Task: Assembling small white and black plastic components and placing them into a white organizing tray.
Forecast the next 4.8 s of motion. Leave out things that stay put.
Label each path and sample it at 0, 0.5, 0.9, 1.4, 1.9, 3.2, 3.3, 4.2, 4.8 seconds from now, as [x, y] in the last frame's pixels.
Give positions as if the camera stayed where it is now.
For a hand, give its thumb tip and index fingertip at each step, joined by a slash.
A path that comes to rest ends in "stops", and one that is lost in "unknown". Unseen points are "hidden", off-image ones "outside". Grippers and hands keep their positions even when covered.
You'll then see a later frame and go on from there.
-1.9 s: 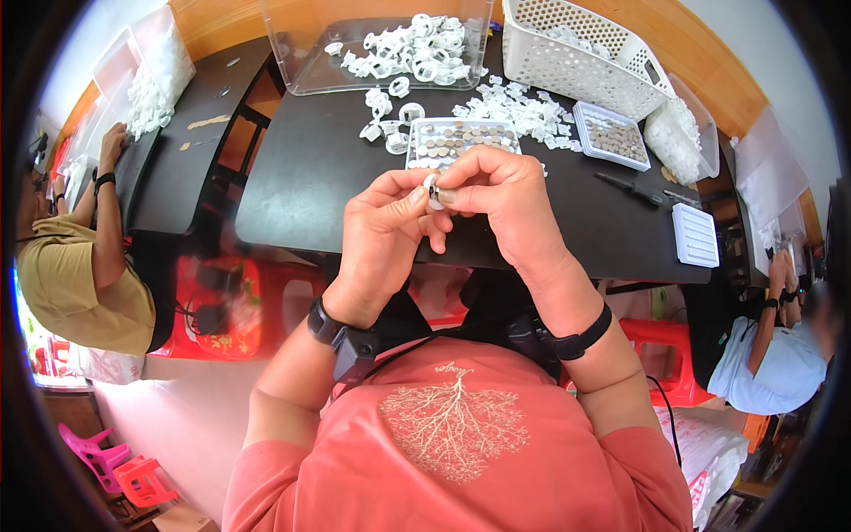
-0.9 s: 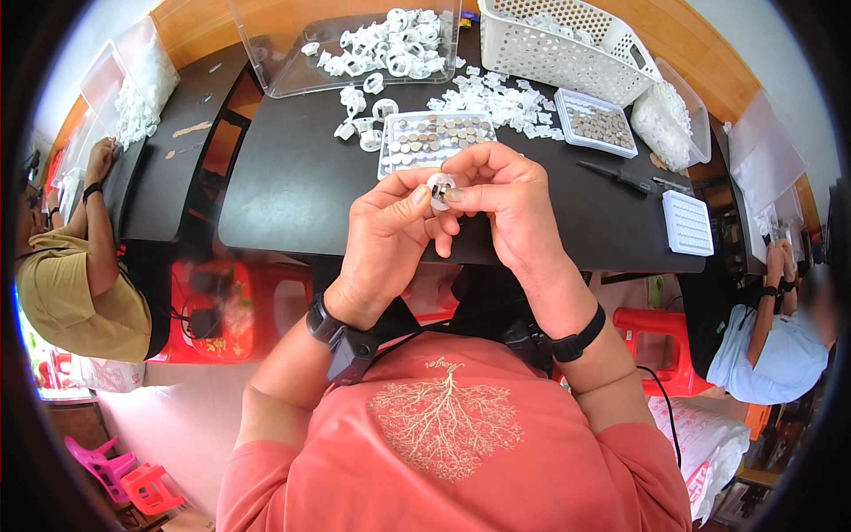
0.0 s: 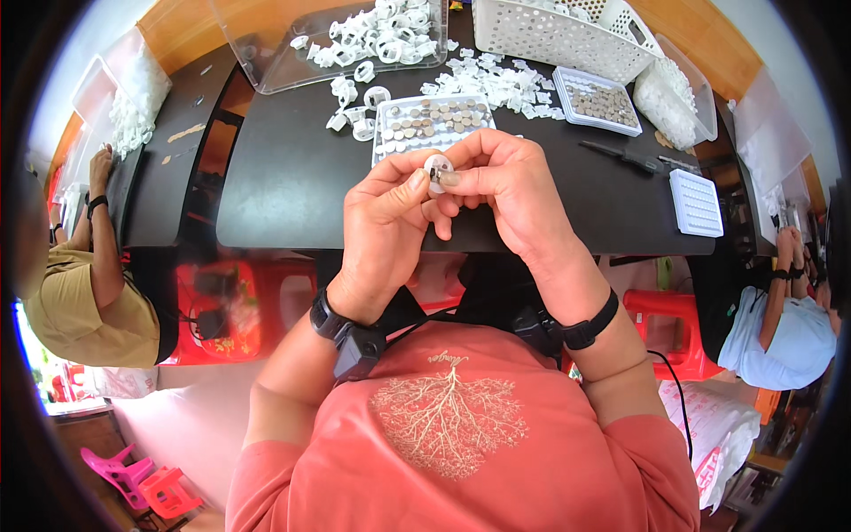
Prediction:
white plastic LED ring: [437, 173] [438, 172] [442, 168] [435, 178] [443, 170] [543, 179] [545, 180] [486, 189] [480, 195]
left hand: [417, 172]/[434, 161] [422, 169]/[437, 156] [429, 174]/[441, 151] [454, 189]/[449, 153] [438, 177]/[445, 146] [464, 184]/[474, 163] [470, 187]/[479, 165] [463, 180]/[466, 179] [453, 183]/[470, 178]
right hand: [448, 178]/[449, 170] [446, 165]/[447, 164] [450, 163]/[453, 163] [456, 170]/[457, 176] [461, 183]/[457, 168] [549, 187]/[553, 165] [548, 188]/[552, 168] [488, 207]/[505, 172] [489, 218]/[482, 175]

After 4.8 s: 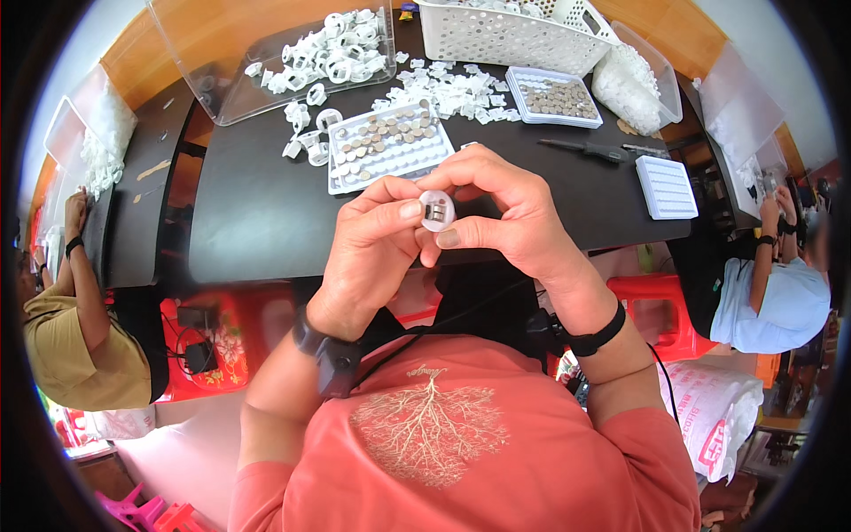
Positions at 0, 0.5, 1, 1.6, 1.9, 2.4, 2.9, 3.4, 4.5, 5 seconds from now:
white plastic LED ring: [435, 210] [415, 204] [418, 200] [409, 200] [409, 203] [413, 201] [420, 204] [524, 42] hidden hidden
white plastic LED ring: hidden hidden hidden hidden hidden hidden hidden hidden [335, 86] [400, 208]
small white plastic cover: [469, 146] [473, 151] [476, 155] [415, 196] [416, 201] [417, 198] [424, 201] hidden hidden hidden
left hand: [406, 201]/[424, 194] [390, 203]/[411, 187] [391, 203]/[416, 180] [385, 192]/[417, 175] [385, 194]/[415, 178] [393, 196]/[416, 181] [402, 200]/[417, 185] [394, 205]/[421, 183] [335, 202]/[358, 172] [365, 204]/[398, 188]
right hand: [446, 233]/[434, 190] [485, 146]/[487, 145] [478, 158]/[482, 152] [428, 185]/[414, 191] [423, 198]/[410, 197] [424, 191]/[421, 184] [422, 197]/[444, 201] [541, 32]/[547, 36] [343, 80]/[330, 69] [417, 188]/[384, 152]

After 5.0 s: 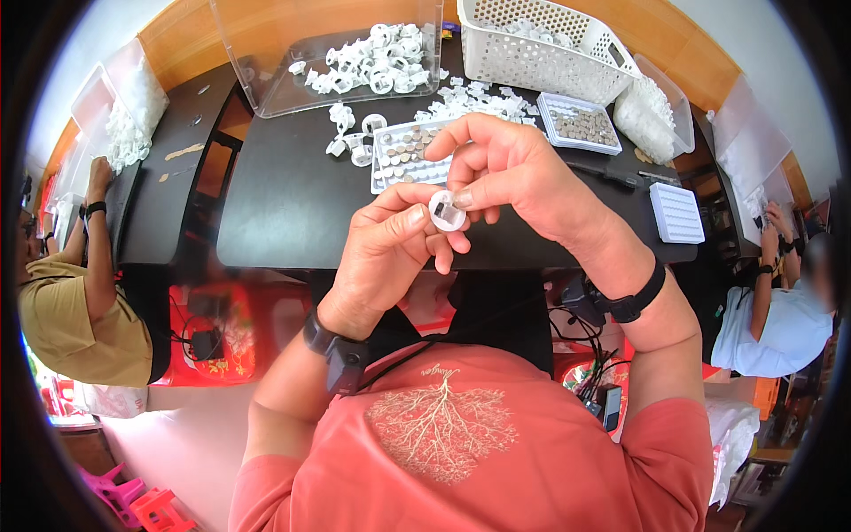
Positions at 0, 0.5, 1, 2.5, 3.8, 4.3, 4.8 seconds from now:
white plastic LED ring: [447, 210] [421, 210] [420, 210] [424, 211] [419, 202] [432, 207] [438, 210]
silver button battery: hidden hidden hidden hidden [435, 191] [436, 210] [442, 220]
left hand: [416, 204]/[444, 193] [395, 207]/[416, 201] [396, 208]/[415, 197] [410, 207]/[424, 194] [396, 197]/[418, 184] [414, 200]/[431, 188] [420, 201]/[436, 191]
right hand: [465, 193]/[437, 158] [446, 152]/[439, 147] [429, 159]/[426, 158] [441, 207]/[445, 210] [449, 192]/[445, 183] [446, 218]/[449, 213] [452, 223]/[456, 215]

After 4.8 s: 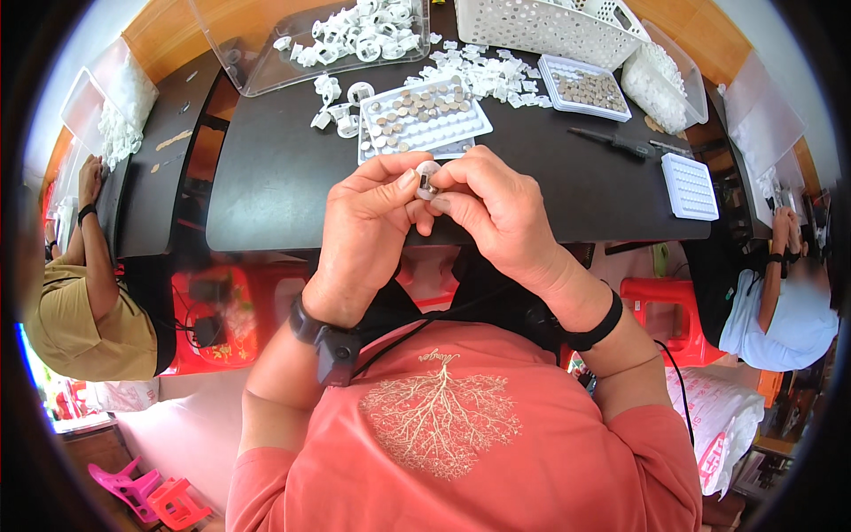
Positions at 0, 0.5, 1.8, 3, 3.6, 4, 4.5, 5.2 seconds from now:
white plastic LED ring: [428, 180] [430, 181] [430, 186] [408, 177] [404, 177] stops
left hand: [407, 170]/[426, 159] [407, 170]/[426, 160] [415, 176]/[427, 166] [384, 173]/[405, 155] [380, 172]/[405, 153] [379, 175]/[404, 157] [381, 176]/[405, 157] [373, 174]/[396, 155]
right hand: [443, 193]/[447, 184] [441, 195]/[448, 188] [449, 186]/[452, 187] [446, 127]/[441, 119] [434, 113]/[428, 114] [433, 116]/[426, 118] [426, 117]/[423, 116] [438, 158]/[431, 153]

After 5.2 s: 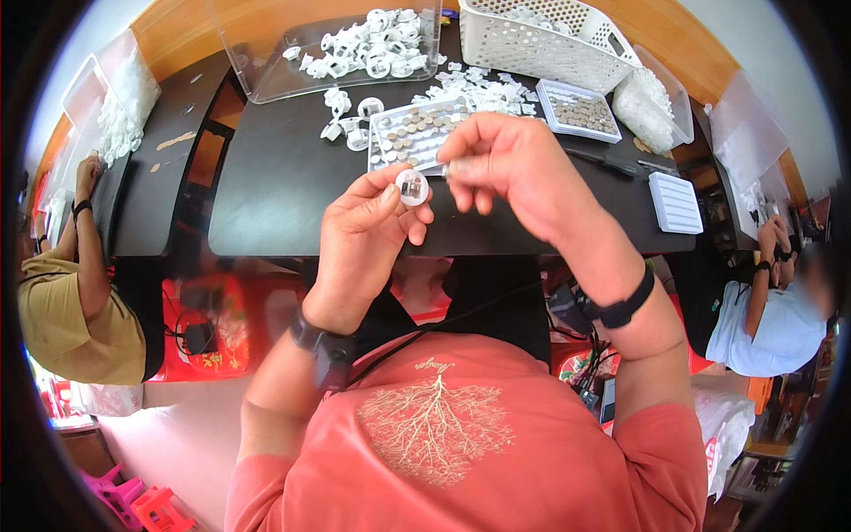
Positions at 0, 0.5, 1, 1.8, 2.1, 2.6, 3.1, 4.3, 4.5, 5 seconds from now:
white plastic LED ring: [412, 188] [394, 143] [412, 153] [421, 181] [422, 184] [429, 188] [439, 192] [462, 194] [462, 197] [453, 184]
silver button battery: [445, 170] [380, 246] [399, 219] [426, 181] [426, 183] [434, 187] [443, 191] hidden hidden hidden
left hand: [388, 186]/[408, 169] [365, 143]/[386, 123] [388, 152]/[406, 135] [401, 179]/[418, 161] [408, 182]/[421, 169] [415, 185]/[428, 172] [424, 189]/[436, 175] [465, 204]/[461, 178] [469, 209]/[463, 184] [443, 189]/[451, 175]
right hand: [451, 173]/[445, 168] [396, 245]/[396, 237] [402, 248]/[401, 239] [437, 183]/[442, 181] [439, 183]/[440, 185] [444, 186]/[446, 188] [448, 187]/[455, 188] [473, 190]/[471, 184] [477, 191]/[477, 185] [461, 208]/[462, 184]

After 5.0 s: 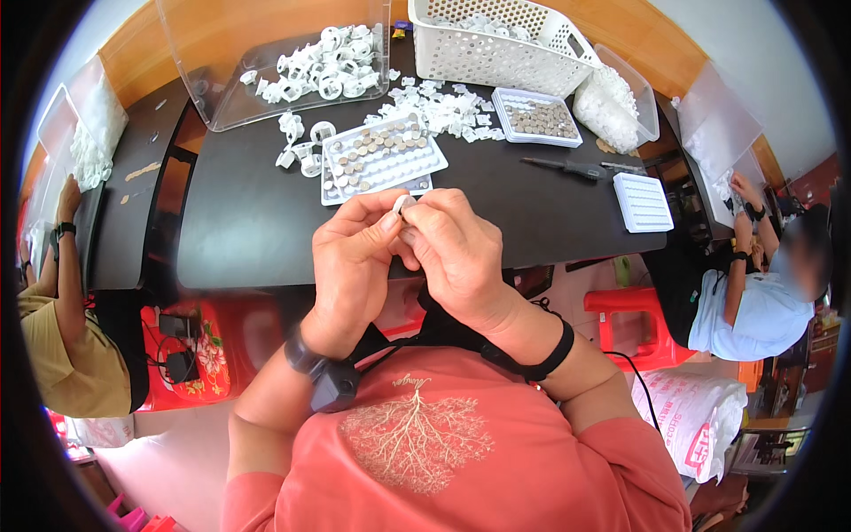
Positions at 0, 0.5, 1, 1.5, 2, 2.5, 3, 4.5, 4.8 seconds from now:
small white plastic cover: hidden hidden hidden hidden [473, 172] [474, 177] [479, 199] [400, 213] [399, 214]
left hand: [393, 213]/[402, 197] [386, 207]/[396, 193] [377, 202]/[394, 190] [380, 201]/[398, 189] [384, 212]/[402, 198] [382, 216]/[402, 200] [384, 218]/[401, 201] [378, 214]/[396, 194] [377, 216]/[395, 194]
right hand: [412, 230]/[410, 207] [436, 112]/[432, 102] [432, 125]/[426, 108] [420, 136]/[406, 125] [495, 134]/[483, 121] [493, 180]/[487, 175] [488, 237]/[492, 205] [414, 207]/[417, 208] [410, 209]/[420, 206]

